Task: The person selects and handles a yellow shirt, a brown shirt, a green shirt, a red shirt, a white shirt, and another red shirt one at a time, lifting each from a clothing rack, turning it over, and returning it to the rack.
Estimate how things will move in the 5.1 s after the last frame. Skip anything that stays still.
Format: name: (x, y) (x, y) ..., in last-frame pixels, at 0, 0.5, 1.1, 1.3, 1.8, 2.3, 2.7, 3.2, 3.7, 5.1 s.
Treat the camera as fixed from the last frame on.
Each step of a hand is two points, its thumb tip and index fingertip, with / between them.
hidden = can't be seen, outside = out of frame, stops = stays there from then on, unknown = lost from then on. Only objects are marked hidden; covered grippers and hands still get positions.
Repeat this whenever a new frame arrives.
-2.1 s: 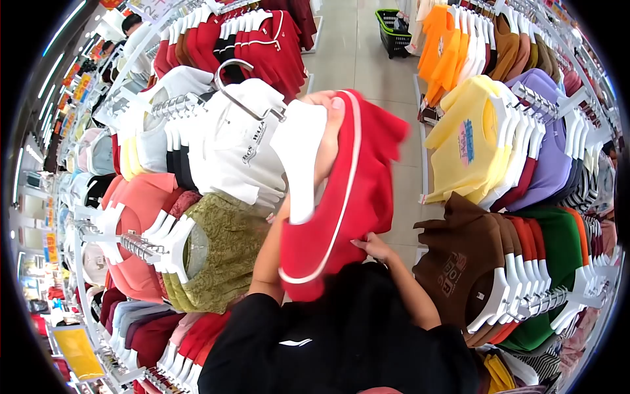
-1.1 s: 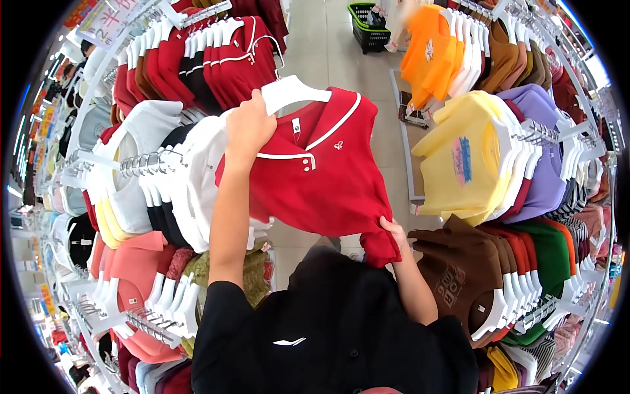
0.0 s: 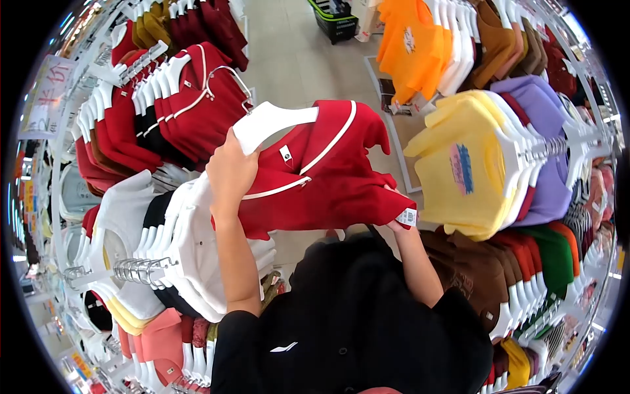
red shirt with white-trimmed collar on hanger: (320, 182) (349, 101) (301, 74) (288, 87) (284, 74) (232, 88) (219, 95) (201, 76) (206, 70) (204, 40)
left hand: (259, 144)/(240, 131) (333, 82)/(334, 69) (270, 96)/(289, 100) (302, 100)/(316, 104) (289, 83)/(303, 85) (260, 108)/(271, 106) (248, 107)/(256, 104) (241, 94)/(246, 93) (274, 161)/(276, 163) outside
right hand: (387, 184)/(374, 175) (381, 90)/(385, 67) (345, 33)/(347, 24) (310, 5)/outside (274, 27)/(279, 25) (211, 41)/(211, 38) (199, 54)/(197, 53) (198, 59)/(198, 56) (201, 54)/(194, 52) (344, 56)/(346, 59)

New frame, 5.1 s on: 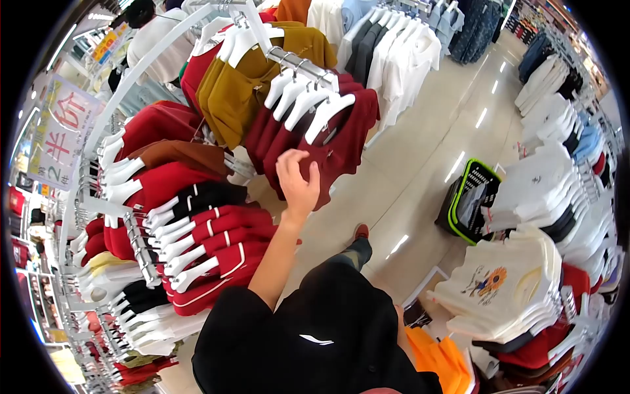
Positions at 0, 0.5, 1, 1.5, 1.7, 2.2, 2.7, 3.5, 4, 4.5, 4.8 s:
maroon shirt on hanger: (340, 138) (342, 145) (398, 174) (404, 174) (406, 163) (437, 128) (473, 121) (492, 131) (486, 99) (531, 113) (520, 86)
left hand: (313, 163)/(306, 154) (322, 140)/(309, 141) (376, 155)/(371, 146) (379, 131)/(374, 121) (392, 118)/(386, 111) (442, 82)/(438, 83) (489, 92)/(483, 87) (486, 84)/(484, 90) (466, 83)/(467, 89) (504, 102)/(504, 104) (477, 64)/(468, 55)
right hand: (388, 304)/(387, 306) (415, 235)/(414, 240) (433, 142)/(429, 131) (420, 197)/(419, 191) (434, 189)/(433, 189) (473, 163)/(469, 164) (509, 148)/(520, 151) (531, 111)/(532, 109) (528, 89)/(530, 89) (539, 65)/(539, 68) (522, 44)/(521, 48)

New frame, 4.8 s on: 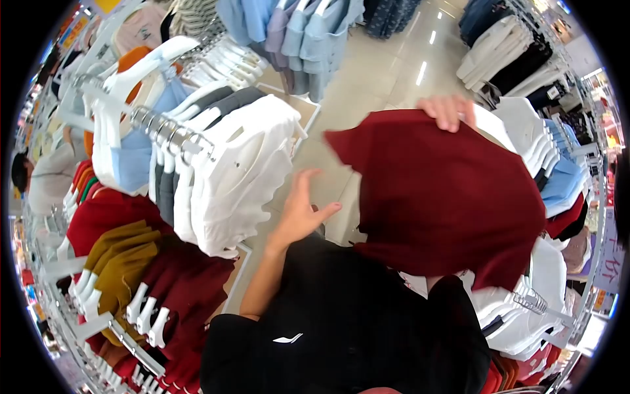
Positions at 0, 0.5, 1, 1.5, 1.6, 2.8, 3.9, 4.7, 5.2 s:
maroon shirt on hanger: (443, 197) (404, 156) (403, 106) (411, 146) (396, 152) (323, 145) (245, 177) stops
white T-shirt on hanger: (251, 179) (251, 179) (251, 179) (251, 179) (252, 177) (322, 258) (301, 273) (308, 281) (286, 321)
left hand: (336, 199)/(321, 172) (348, 197)/(334, 185) (344, 166)/(335, 162) (240, 157)/(217, 160) (234, 157)/(208, 159) (319, 316)/(293, 327) (293, 305)/(268, 314) (325, 319)/(294, 326) (321, 356)/(300, 342)
right hand: (475, 111)/(469, 128) (416, 50)/(412, 61) (375, 18)/(376, 26) (351, 68)/(361, 68) (352, 73)/(363, 72) (307, 118)/(303, 104) (301, 278)/(271, 272) (304, 264)/(291, 266) (254, 349)/(239, 336)

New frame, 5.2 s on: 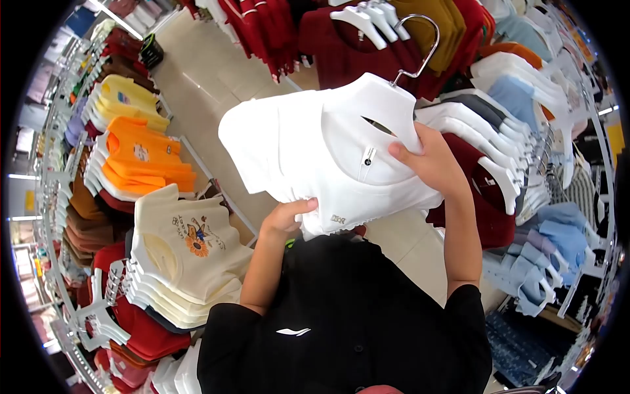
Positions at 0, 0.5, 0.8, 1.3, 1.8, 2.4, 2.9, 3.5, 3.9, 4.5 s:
white T-shirt on hanger: (320, 163) (267, 149) (239, 137) (201, 136) (178, 113) (186, 67) (192, 68) (161, 74) (153, 75) (147, 62)
left hand: (311, 202)/(323, 179) (271, 180)/(284, 168) (263, 169)/(256, 145) (211, 158)/(209, 151) (160, 135)/(144, 139) (201, 63)/(197, 60) (186, 65)/(179, 60) (133, 83)/(128, 87) (126, 86)/(123, 91) (122, 49)/(114, 52)
right hand: (389, 146)/(392, 130) (310, 110)/(321, 103) (278, 97)/(288, 89) (219, 96)/(228, 89) (198, 89)/(210, 80) (214, 45)/(219, 39) (206, 50)/(205, 47) (196, 47)/(196, 61) (180, 53)/(184, 61) (174, 66)/(165, 56)

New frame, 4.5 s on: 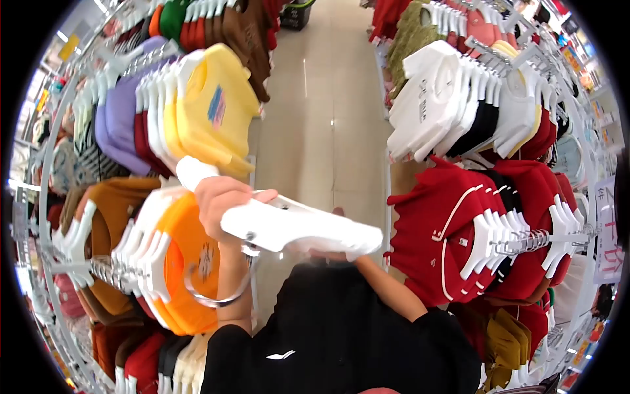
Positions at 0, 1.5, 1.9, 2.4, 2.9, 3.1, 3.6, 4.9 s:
white T-shirt on hanger: (300, 229) (331, 66) (348, 51) (318, 36) (361, 40) (388, 45) (439, 68) (402, 161)
left hand: (271, 186)/(247, 196) outside outside outside outside outside (445, 50)/(449, 49) (400, 54)/(402, 47)
right hand: (324, 220)/(328, 208) (368, 103)/(365, 106) (344, 73)/(333, 78) (350, 94)/(338, 99) (353, 107)/(355, 111) (368, 101)/(368, 108) (376, 146)/(379, 150) (375, 126)/(374, 129)

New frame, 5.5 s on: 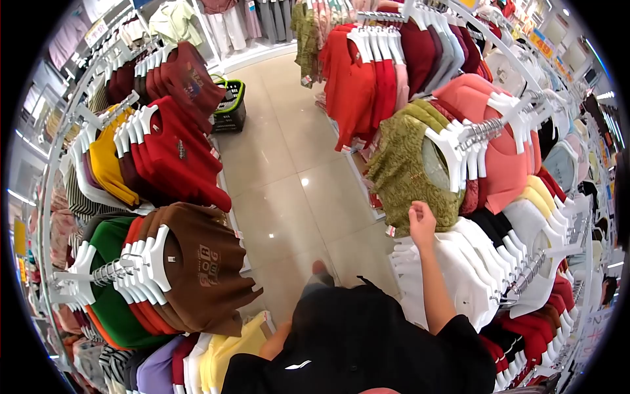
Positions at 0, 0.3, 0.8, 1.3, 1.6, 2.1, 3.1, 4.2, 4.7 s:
bright red shirt on hanger: (345, 87) (345, 87) (345, 87) (341, 76) (341, 80) (326, 85) (262, 85) (250, 68) (235, 21)
left hand: (295, 316)/(293, 314) (295, 295)/(294, 295) (286, 264)/(285, 270) (281, 214)/(278, 220) (276, 202)/(275, 204) (282, 79)/(275, 73) (223, 35)/(218, 35) outside outside
right hand: (411, 210)/(412, 204) (386, 176)/(388, 168) (365, 96)/(375, 84) (353, 62)/(363, 56) (351, 56)/(356, 55) (328, 55)/(327, 50) (272, 61)/(275, 66) (267, 64)/(264, 67) (265, 28)/(280, 25)

